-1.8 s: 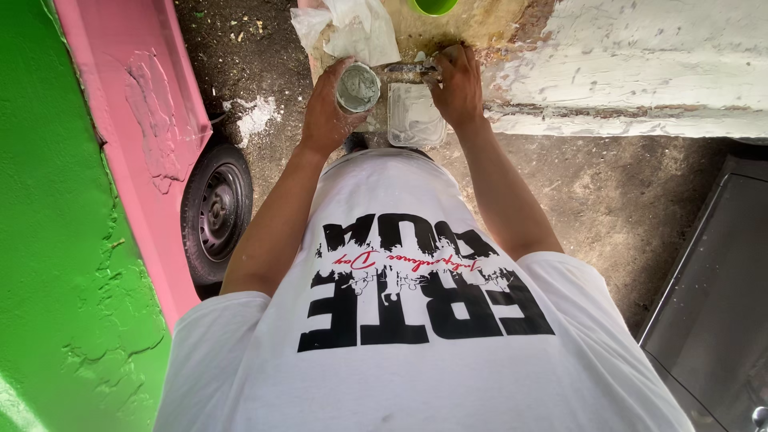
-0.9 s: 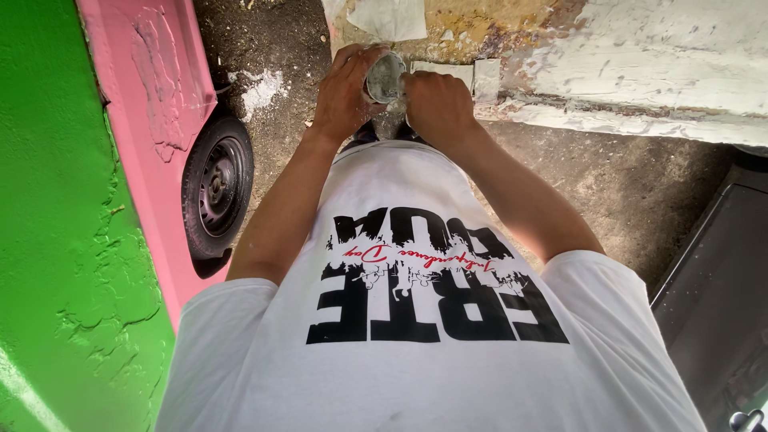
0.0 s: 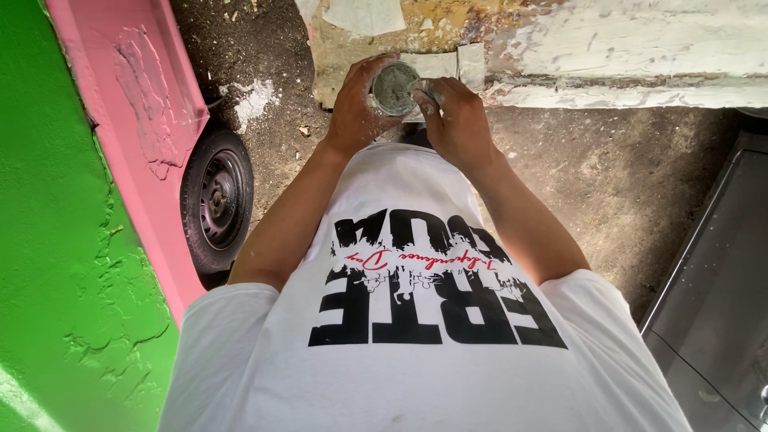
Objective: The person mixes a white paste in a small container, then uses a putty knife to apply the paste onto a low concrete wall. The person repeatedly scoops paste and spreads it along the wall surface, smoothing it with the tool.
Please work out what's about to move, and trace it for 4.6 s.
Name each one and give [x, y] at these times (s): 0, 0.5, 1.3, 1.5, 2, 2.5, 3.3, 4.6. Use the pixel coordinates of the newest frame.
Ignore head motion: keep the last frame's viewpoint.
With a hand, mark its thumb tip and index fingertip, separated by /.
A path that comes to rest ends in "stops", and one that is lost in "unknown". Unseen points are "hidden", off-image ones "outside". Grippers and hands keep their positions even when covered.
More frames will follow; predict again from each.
small round container of paste: [395, 88] [460, 98] [508, 108] [506, 106] [491, 104] [425, 79] [401, 60] [424, 48]
narrow metal putty knife: [426, 94] [498, 91] [556, 116] [542, 111] [519, 102] [464, 31] [443, 24] [472, 21]
left hand: [407, 119]/[391, 58] [473, 120]/[464, 69] [511, 130]/[513, 83] [509, 131]/[511, 81] [499, 127]/[492, 77] [442, 101]/[414, 49] [418, 86]/[398, 28] [441, 78]/[418, 12]
right hand: [425, 95]/[419, 89] [494, 98]/[496, 88] [551, 109]/[542, 113] [540, 106]/[527, 110] [533, 106]/[517, 96] [474, 27]/[463, 12] outside [496, 2]/outside

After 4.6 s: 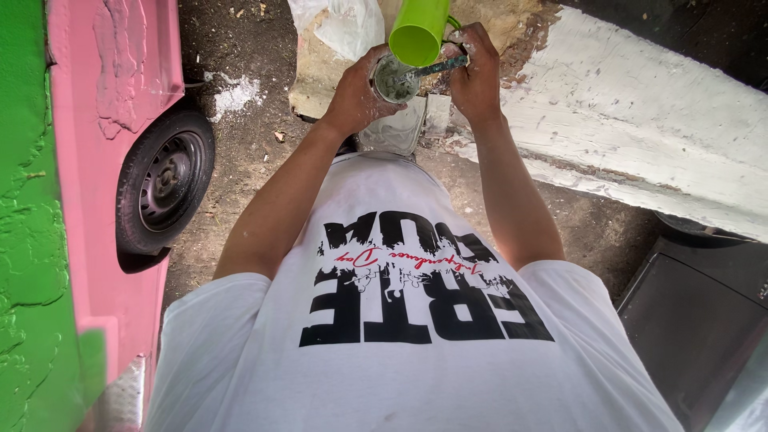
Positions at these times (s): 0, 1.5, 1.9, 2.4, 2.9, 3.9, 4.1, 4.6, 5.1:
small round container of paste: [395, 79] [434, 109] [453, 126] [458, 129] [424, 122] [388, 112] [385, 102] [376, 107] [377, 113]
narrow metal putty knife: [439, 67] [468, 106] [489, 144] [491, 144] [448, 142] [413, 115] [388, 127] [408, 117] [407, 117]
left hand: [405, 110]/[395, 47] [437, 136]/[439, 82] [453, 150]/[454, 99] [461, 152]/[460, 103] [425, 139]/[426, 94] [391, 142]/[389, 85] [391, 135]/[385, 76] [382, 134]/[378, 78] [378, 139]/[379, 84]
right hand: [462, 58]/[453, 35] [458, 99]/[461, 95] [486, 138]/[487, 133] [475, 134]/[465, 137] [438, 138]/[434, 136] [419, 120]/[412, 105] [398, 134]/[384, 124] [402, 117]/[396, 104] [402, 115]/[394, 106]

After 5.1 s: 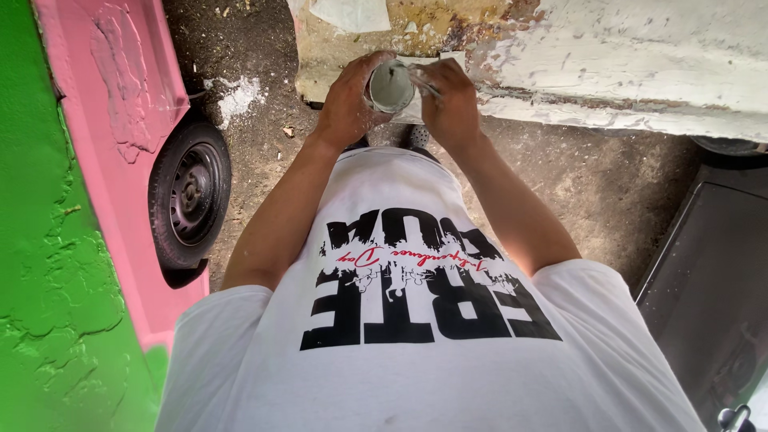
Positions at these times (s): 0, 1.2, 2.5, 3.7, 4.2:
small round container of paste: [390, 88] [400, 88] [399, 93] [391, 77] [368, 73]
narrow metal putty knife: [422, 85] [439, 104] [434, 82] [420, 83] [391, 80]
left hand: [395, 116]/[388, 55] [392, 115]/[401, 48] [381, 131]/[408, 61] [400, 115]/[397, 46] [375, 94]/[364, 40]
right hand: [417, 85]/[406, 76] [433, 96]/[423, 92] [428, 81]/[424, 79] [411, 82]/[404, 81] [381, 81]/[379, 76]

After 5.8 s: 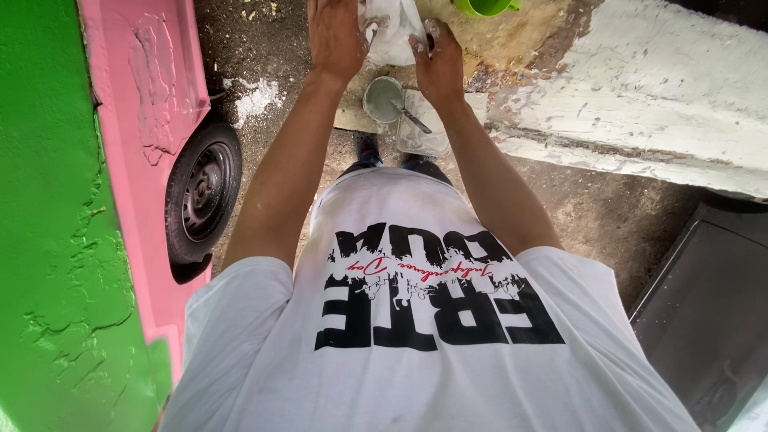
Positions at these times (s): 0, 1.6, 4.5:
white plastic bag of powder: [392, 29] [416, 82] [406, 73]
right hand: [415, 39]/[422, 25] [462, 96]/[464, 68] unknown

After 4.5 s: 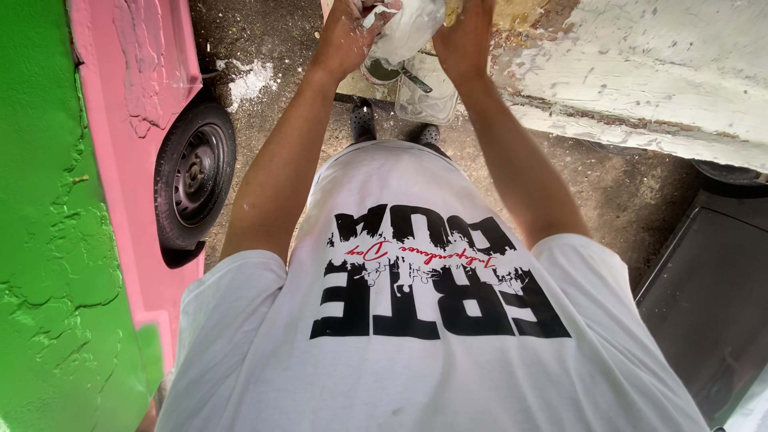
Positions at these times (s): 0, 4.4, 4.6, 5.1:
left hand: [389, 16]/[386, 5] [377, 49]/[377, 37] [370, 40]/[375, 33] [368, 65]/[367, 38]

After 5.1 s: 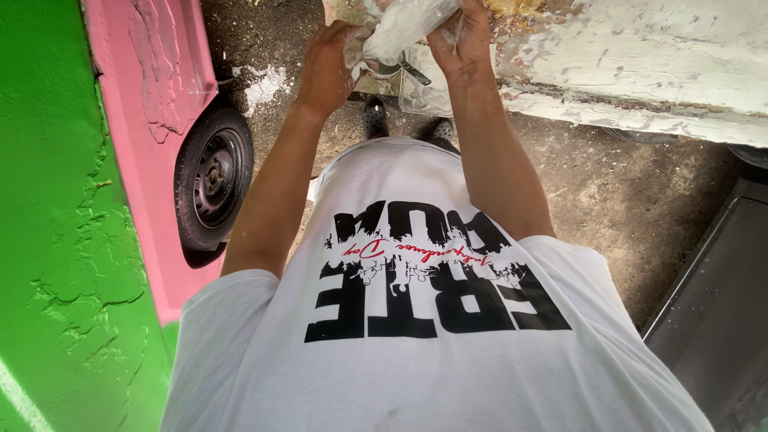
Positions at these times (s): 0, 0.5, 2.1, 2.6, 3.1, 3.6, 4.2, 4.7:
small round container of paste: [383, 67] [383, 67] [383, 67] [384, 58] [382, 55] [382, 44] [421, 68] [455, 89]
narrow metal putty knife: [414, 72] [414, 72] [420, 50] [411, 56] [407, 73] [412, 59] [465, 66] [511, 97]
left hand: [370, 61]/[366, 34] [353, 64]/[368, 25] outside [395, 80]/[374, 24] [389, 72]/[377, 19] [393, 65]/[373, 8] [429, 95]/[414, 47] [450, 120]/[454, 78]

